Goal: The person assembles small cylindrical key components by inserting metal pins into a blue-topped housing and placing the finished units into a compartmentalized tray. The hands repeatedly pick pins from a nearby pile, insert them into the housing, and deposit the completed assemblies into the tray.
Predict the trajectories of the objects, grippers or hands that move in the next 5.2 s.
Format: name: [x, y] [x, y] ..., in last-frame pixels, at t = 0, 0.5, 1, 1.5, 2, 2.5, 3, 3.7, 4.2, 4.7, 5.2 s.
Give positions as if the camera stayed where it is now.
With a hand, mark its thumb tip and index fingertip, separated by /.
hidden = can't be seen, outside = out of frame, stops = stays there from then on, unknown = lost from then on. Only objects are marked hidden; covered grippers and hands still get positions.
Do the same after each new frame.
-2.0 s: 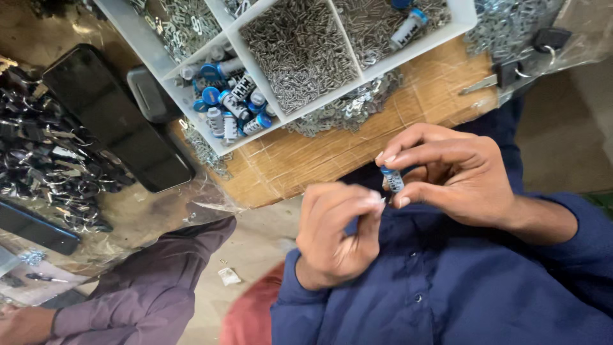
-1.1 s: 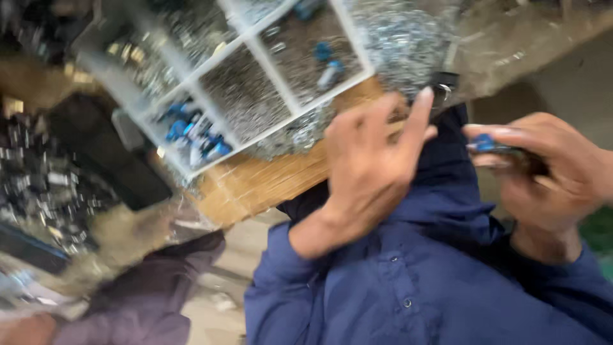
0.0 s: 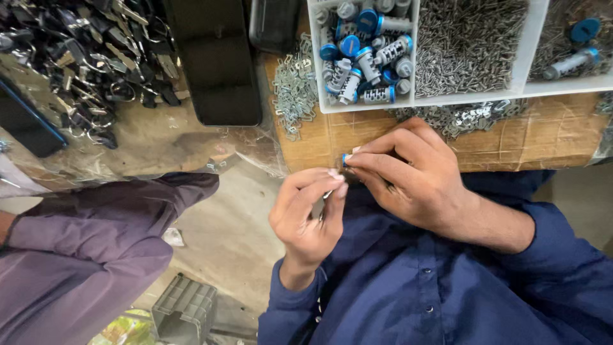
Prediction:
blue-topped lock cylinder: [351, 161] [354, 159] [467, 184] [544, 185] hidden hidden hidden hidden hidden hidden hidden
blue-topped lock cylinder: [572, 63] [572, 63] [572, 63] [572, 63] [572, 63] outside outside [583, 47] [562, 55] [544, 67] [585, 42]
black-headed keys on a ring: [324, 198] [317, 188] [401, 197] [419, 184] hidden hidden hidden hidden hidden hidden hidden
left hand: [339, 181]/[332, 178] [345, 176]/[337, 170] [445, 185]/[444, 181] [484, 184]/[476, 175] unknown
right hand: [360, 170]/[353, 159] [366, 165]/[358, 154] [460, 180]/[476, 169] [538, 178]/[574, 165] outside outside outside [604, 77]/outside [583, 73]/outside [571, 80]/[610, 47] [612, 60]/outside

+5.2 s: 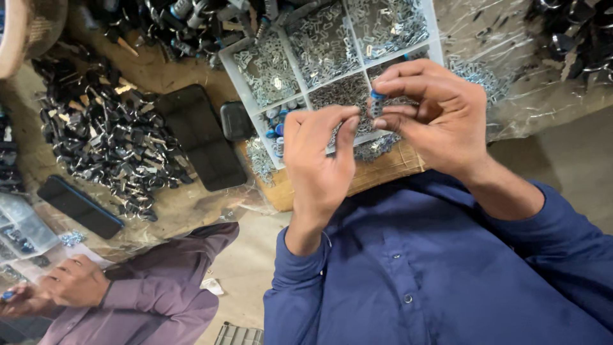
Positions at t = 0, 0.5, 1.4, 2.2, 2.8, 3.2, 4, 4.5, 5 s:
blue-topped lock cylinder: [376, 103] [375, 121] [371, 115] [370, 122] [375, 130] [377, 98] [378, 122] [505, 184] [523, 203]
left hand: [359, 115]/[356, 104] [370, 130]/[360, 124] [361, 125]/[354, 118] [363, 134]/[353, 129] [363, 136]/[351, 133] [352, 119]/[349, 113] [371, 121]/[358, 110] [578, 100]/[566, 87] outside
right hand: [382, 114]/[380, 88] [380, 128]/[379, 114] [379, 125]/[377, 100] [374, 138]/[371, 119] [368, 141]/[380, 124] [381, 109]/[383, 84] [371, 133]/[386, 119] [504, 201]/[522, 177] [524, 216]/[538, 195]

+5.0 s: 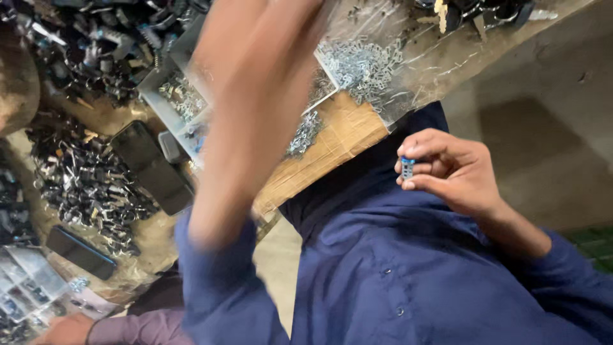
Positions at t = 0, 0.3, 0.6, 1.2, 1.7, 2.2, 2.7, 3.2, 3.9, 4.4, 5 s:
blue-topped lock cylinder: [407, 168] [440, 143] [426, 115] [411, 142] [349, 193] [313, 206] [295, 219] [299, 224] [306, 216] [337, 202] [334, 206]
black-headed keys on a ring: hidden hidden [403, 118] [385, 134] stops
left hand: [312, 41]/[314, 5] [322, 223]/[314, 213] [380, 135]/[379, 119] [331, 153]/[324, 136] [302, 204]/[305, 192] [299, 218]/[295, 203] [236, 217]/[207, 209] [250, 224]/[229, 210] [263, 231]/[257, 229] [307, 217]/[306, 208] [323, 206]/[318, 198]
right hand: [411, 181]/[410, 157] [435, 156]/[443, 134] [418, 127]/[434, 102] [407, 156]/[416, 126] [354, 207]/[348, 181] [321, 215]/[311, 196] [302, 227]/[289, 212] [307, 230]/[294, 215] [314, 224]/[303, 208] [342, 214]/[336, 192] [341, 217]/[333, 196]

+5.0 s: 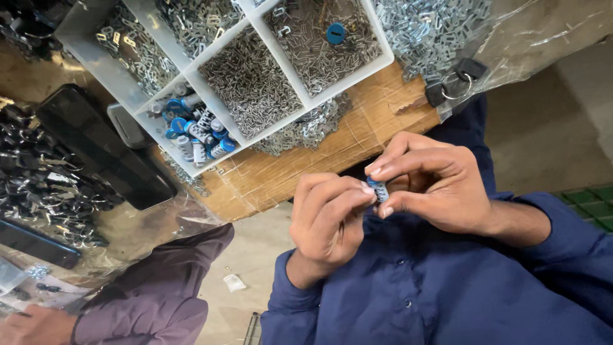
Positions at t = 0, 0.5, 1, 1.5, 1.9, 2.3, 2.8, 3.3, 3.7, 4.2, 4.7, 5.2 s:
blue-topped lock cylinder: [378, 189] [374, 190] [451, 166] [476, 168] [455, 173] [396, 174] [350, 219] [343, 192] [354, 188] [440, 164] [428, 175] [379, 178]
left hand: [368, 192]/[367, 186] [366, 190]/[364, 185] [408, 131]/[412, 99] [410, 142]/[406, 108] [406, 141]/[393, 109] [358, 186]/[351, 182] [338, 221]/[323, 202] [244, 199]/[236, 199] [337, 205]/[339, 196] [402, 135]/[397, 98] [375, 154]/[375, 137] [363, 203]/[368, 194]
right hand: [387, 204]/[380, 177] [381, 205]/[373, 176] [451, 178]/[456, 149] [472, 180]/[483, 150] [454, 185]/[461, 157] [402, 189]/[398, 158] [361, 228]/[344, 210] [349, 203]/[337, 180] [361, 202]/[353, 179] [437, 176]/[445, 150] [430, 188]/[431, 160] [385, 194]/[381, 167]

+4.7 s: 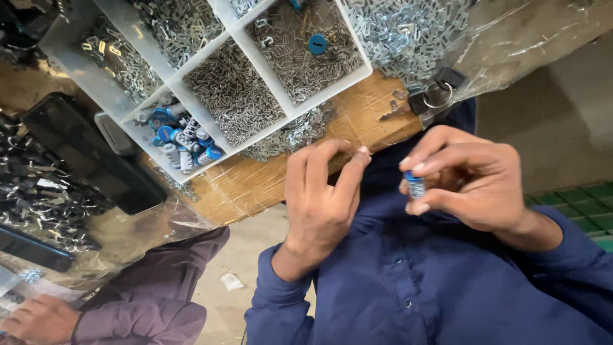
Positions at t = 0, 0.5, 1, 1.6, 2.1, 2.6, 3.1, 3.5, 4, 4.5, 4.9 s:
blue-topped lock cylinder: [415, 185] [366, 187] [332, 214] [330, 208] [342, 205] [556, 129] [342, 163] [331, 189] [360, 174] [323, 227] hidden
blue-topped lock cylinder: [297, 3] [297, 3] [297, 3] [297, 3] [297, 3] [297, 3] [297, 3] [297, 3] [297, 3] [297, 3] outside
black-headed keys on a ring: [434, 94] [434, 94] [434, 94] [434, 94] [434, 94] [454, 74] [295, 180] [327, 214] [348, 193] [343, 242] hidden
left hand: [359, 164]/[358, 146] [349, 213]/[351, 205] [265, 197]/[217, 184] [262, 217]/[250, 212] [326, 227]/[332, 221] [443, 109]/[438, 76] [298, 182]/[276, 182] [311, 223]/[284, 230] [318, 206]/[310, 202] [296, 272]/[304, 269] outside
right hand: [418, 199]/[418, 170] [373, 204]/[367, 176] [342, 223]/[325, 204] [339, 219]/[323, 199] [352, 215]/[340, 193] [563, 130]/[562, 112] [352, 157]/[333, 149] [345, 175]/[330, 174] [369, 168]/[348, 151] [339, 217]/[307, 192] [287, 18]/outside

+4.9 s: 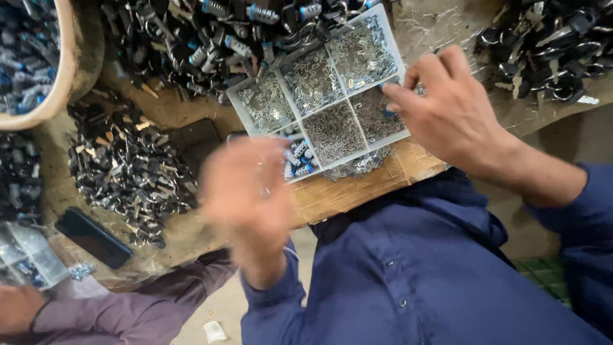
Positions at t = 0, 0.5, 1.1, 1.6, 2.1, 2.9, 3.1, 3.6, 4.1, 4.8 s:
blue-topped lock cylinder: [389, 87] [373, 124] [355, 131] [352, 140] [348, 143] [353, 150] [355, 149] [354, 151] [356, 145] [353, 150]
left hand: [284, 146]/[284, 139] [333, 146]/[331, 139] [337, 144]/[330, 141] [338, 145]/[327, 142] [337, 148]/[323, 153] [342, 154]/[328, 161] [338, 153]/[324, 156] [342, 157]/[324, 161] [340, 158]/[322, 156] [346, 161]/[326, 160]
right hand: [393, 107]/[388, 90] [377, 138]/[375, 113] [355, 142]/[350, 117] [351, 148]/[350, 127] [351, 151]/[347, 133] [352, 156]/[350, 136] [355, 154]/[352, 133] [354, 158]/[351, 138] [357, 155]/[353, 132] [355, 161]/[351, 143]

